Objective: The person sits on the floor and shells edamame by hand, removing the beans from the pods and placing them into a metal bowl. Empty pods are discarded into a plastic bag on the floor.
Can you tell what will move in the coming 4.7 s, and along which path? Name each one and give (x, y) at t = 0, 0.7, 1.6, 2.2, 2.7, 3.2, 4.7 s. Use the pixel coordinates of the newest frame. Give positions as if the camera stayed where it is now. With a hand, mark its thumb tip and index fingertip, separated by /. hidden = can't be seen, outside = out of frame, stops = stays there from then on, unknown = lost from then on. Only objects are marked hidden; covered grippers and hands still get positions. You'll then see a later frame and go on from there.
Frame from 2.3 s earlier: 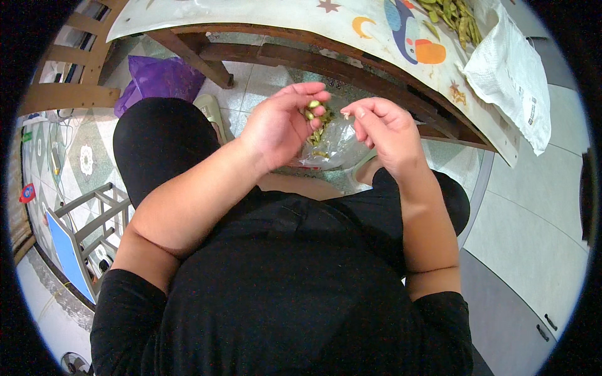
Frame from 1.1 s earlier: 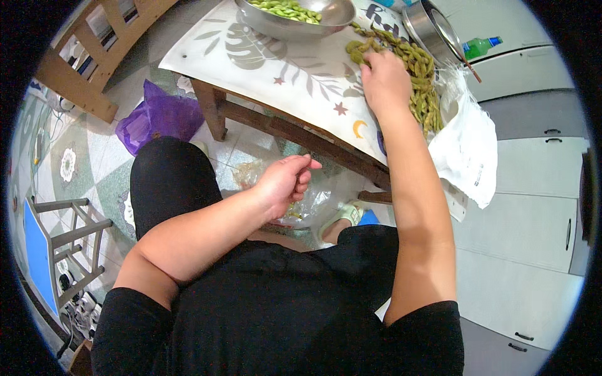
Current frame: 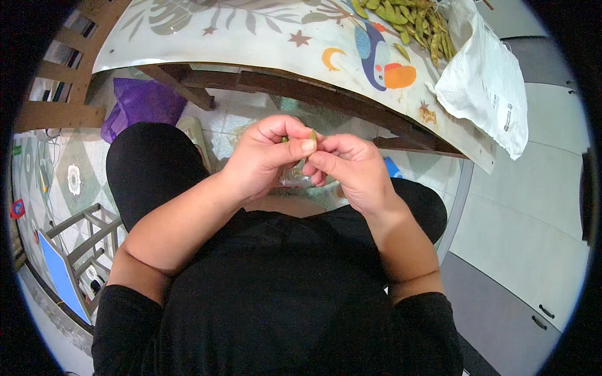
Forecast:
handful of shelled edamame beans: (284, 139) hidden hidden hidden hidden (270, 133) (277, 143)
left hand: (308, 142)/(311, 139) (296, 129)/(299, 130) (290, 120)/(306, 122) (304, 131)/(316, 132) (300, 133)/(310, 133) (270, 100)/(281, 115) (307, 146)/(307, 145)
right hand: (315, 155)/(308, 155) (315, 140)/(307, 150) (322, 141)/(320, 141) (312, 143)/(313, 151) (308, 154)/(310, 166) (337, 100)/(344, 94) (316, 160)/(313, 153)

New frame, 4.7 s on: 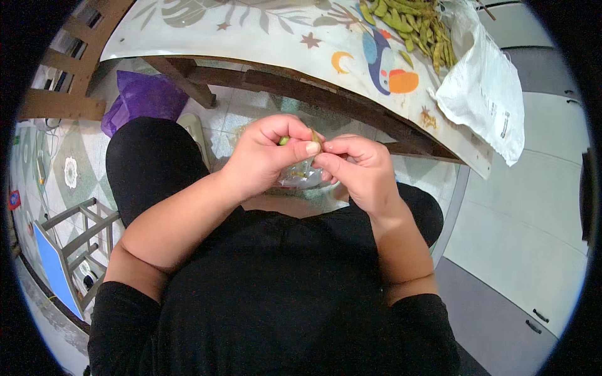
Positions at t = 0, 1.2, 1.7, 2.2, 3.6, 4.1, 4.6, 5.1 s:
brownish-green edamame pod: (315, 141) (312, 128) (312, 132) (310, 131) hidden hidden hidden hidden
green edamame pod: hidden hidden hidden hidden hidden (345, 20) (318, 147) (313, 153)
handful of shelled edamame beans: (283, 141) (285, 143) (294, 165) (293, 162) (275, 136) (279, 136) (284, 136) (284, 141)
left hand: (313, 145)/(312, 144) (307, 133)/(309, 136) (304, 136)/(310, 139) (302, 138)/(309, 135) (279, 113)/(289, 107) (288, 112)/(296, 113) (313, 137)/(317, 133) (310, 148)/(303, 146)
right hand: (320, 159)/(318, 152) (324, 138)/(321, 145) (321, 139)/(317, 142) (316, 141)/(315, 140) outside (344, 41)/(348, 32) (321, 152)/(312, 149) (321, 153)/(306, 160)

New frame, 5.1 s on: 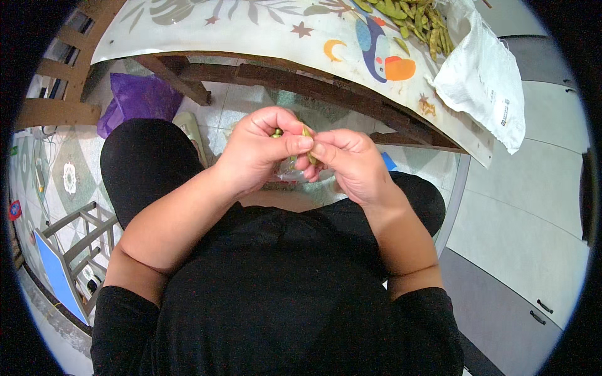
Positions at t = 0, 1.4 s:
handful of shelled edamame beans: (277, 133) (289, 150)
left hand: (305, 140)/(298, 137) (297, 128)/(305, 123)
right hand: (316, 144)/(302, 152) (310, 132)/(313, 134)

